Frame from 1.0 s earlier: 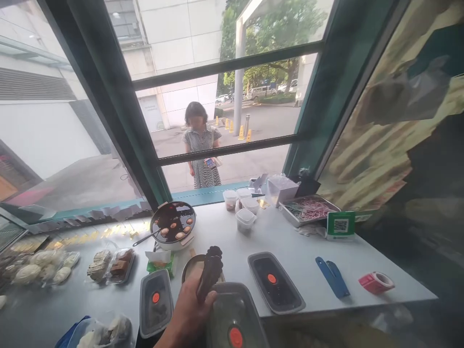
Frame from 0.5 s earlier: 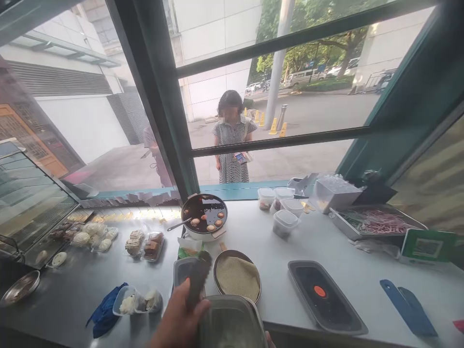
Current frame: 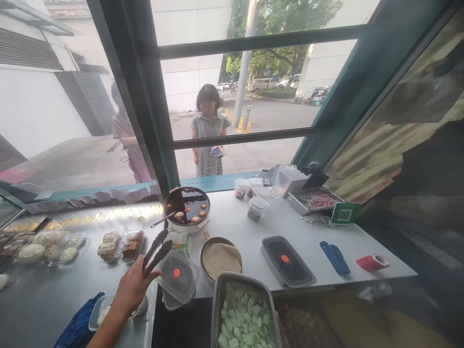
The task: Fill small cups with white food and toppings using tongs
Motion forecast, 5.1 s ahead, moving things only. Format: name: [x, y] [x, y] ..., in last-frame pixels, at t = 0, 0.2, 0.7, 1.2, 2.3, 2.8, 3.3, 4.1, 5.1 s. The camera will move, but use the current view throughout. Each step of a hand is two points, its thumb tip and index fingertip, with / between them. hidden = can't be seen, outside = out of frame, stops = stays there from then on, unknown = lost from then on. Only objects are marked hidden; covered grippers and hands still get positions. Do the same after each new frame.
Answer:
metal tongs with red handle: [153, 259] [150, 302] [133, 325] [111, 327] [78, 306] [94, 312] [96, 311] [93, 310] [95, 322]
rectangular container of pale green cubes: [244, 319] [216, 319] [186, 332] [172, 327] [152, 315] [142, 323] [140, 324] [138, 325] [146, 321]
left hand: [158, 269]/[151, 269] [147, 321]/[152, 285] [134, 327]/[144, 318] [115, 332]/[125, 315] [78, 312]/[86, 300] [91, 315]/[102, 308] [91, 309]/[101, 306] [88, 310]/[99, 308] [92, 339]/[104, 308]
right hand: [266, 302]/[229, 317] [236, 295]/[208, 306] [205, 300]/[179, 321] [192, 295]/[167, 319] [169, 287]/[146, 304] [160, 292]/[140, 308] [159, 293]/[138, 312] [157, 296]/[137, 313] [165, 291]/[143, 309]

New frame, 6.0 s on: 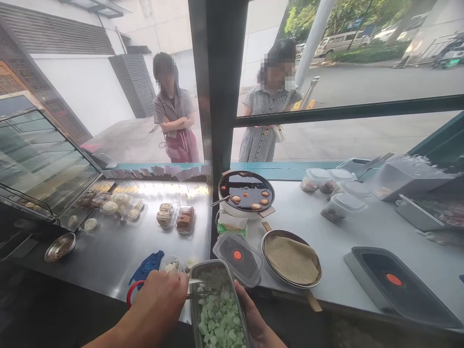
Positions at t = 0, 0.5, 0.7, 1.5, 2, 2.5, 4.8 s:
metal tongs with red handle: [169, 291] [139, 273] [139, 278] [164, 280] [145, 271] [168, 285] [162, 284]
rectangular container of pale green cubes: [218, 307] [213, 301] [212, 302] [214, 299] [214, 299] [210, 304] hidden
left hand: [171, 291]/[179, 287] [137, 281]/[140, 271] [143, 284]/[146, 271] [164, 282]/[169, 279] [148, 276]/[149, 267] [171, 288]/[177, 279] [156, 297]/[159, 277]
right hand: [232, 280]/[205, 297] [226, 274]/[202, 288] [225, 274]/[201, 288] [228, 272]/[205, 286] [229, 272]/[208, 285] [224, 276]/[204, 291] unknown

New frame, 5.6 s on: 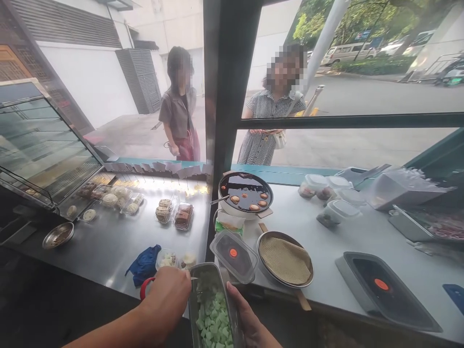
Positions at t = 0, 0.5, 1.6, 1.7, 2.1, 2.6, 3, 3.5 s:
metal tongs with red handle: [176, 286] hidden [172, 282] [170, 284] [166, 265] [170, 276] [169, 277] [165, 281]
rectangular container of pale green cubes: [212, 309] [210, 312] [211, 302] [211, 301] [222, 300] [223, 293] [208, 292] [203, 294]
right hand: [225, 282]/[206, 294] [222, 281]/[204, 297] [221, 275]/[200, 287] [221, 274]/[201, 287] [234, 279]/[215, 291] [237, 275]/[214, 286] [220, 272]/[202, 284] [216, 272]/[198, 286]

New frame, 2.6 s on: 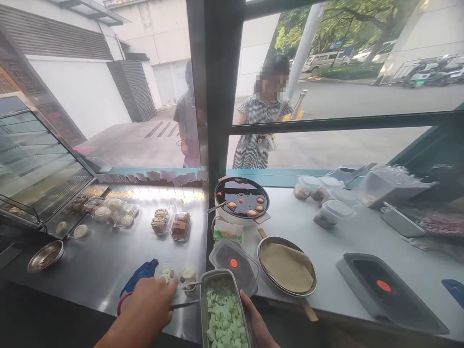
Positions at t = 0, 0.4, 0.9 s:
rectangular container of pale green cubes: [225, 313] [208, 313] [203, 316]
left hand: [161, 305]/[169, 292] [165, 302]/[171, 309] [160, 309]/[168, 312]
right hand: [237, 291]/[215, 306] [220, 288]/[201, 305] [215, 290]/[198, 307]

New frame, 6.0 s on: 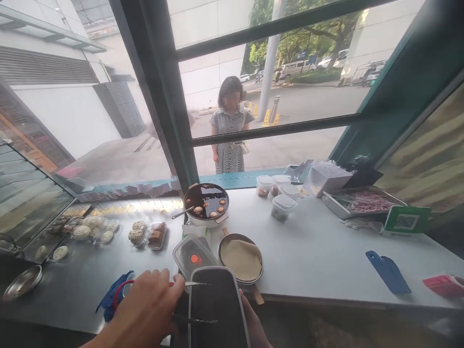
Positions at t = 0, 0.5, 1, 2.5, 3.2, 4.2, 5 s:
metal tongs with red handle: [167, 301] [155, 304] [128, 289] [118, 274] [120, 282] [111, 278] [94, 281]
rectangular container of dark topping: hidden [204, 317] [177, 301] [173, 287] [157, 296] [156, 292] [158, 290]
left hand: [170, 321]/[177, 286] [157, 311]/[167, 302] [125, 292]/[139, 289] [119, 280]/[121, 272] [117, 286]/[128, 278] [107, 279]/[116, 277] [98, 285]/[110, 272]

